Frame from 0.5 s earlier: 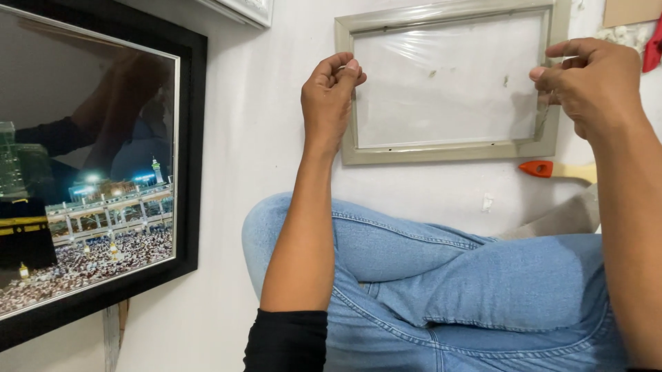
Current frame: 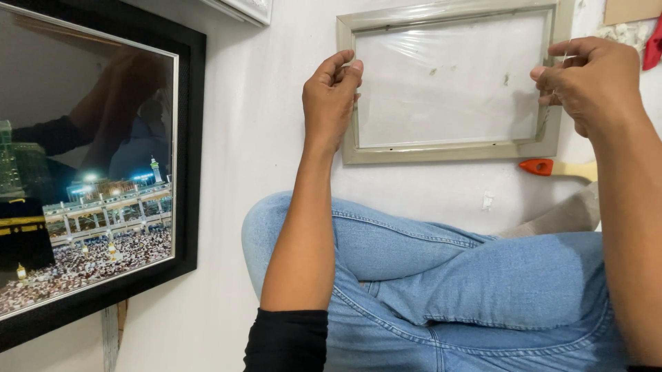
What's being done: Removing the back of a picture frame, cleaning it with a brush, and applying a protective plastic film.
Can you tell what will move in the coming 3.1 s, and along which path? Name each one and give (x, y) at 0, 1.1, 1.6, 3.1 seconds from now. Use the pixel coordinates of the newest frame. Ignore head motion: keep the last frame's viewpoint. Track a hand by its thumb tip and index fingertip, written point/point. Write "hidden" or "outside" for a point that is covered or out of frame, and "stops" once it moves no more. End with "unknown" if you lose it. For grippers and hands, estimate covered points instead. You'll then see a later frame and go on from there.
left hand: (359, 67)/(354, 55) (369, 68)/(360, 59) (364, 74)/(355, 66) (379, 75)/(356, 60)
right hand: (537, 71)/(555, 53) (544, 85)/(552, 72) (542, 79)/(558, 73) (544, 78)/(557, 73)

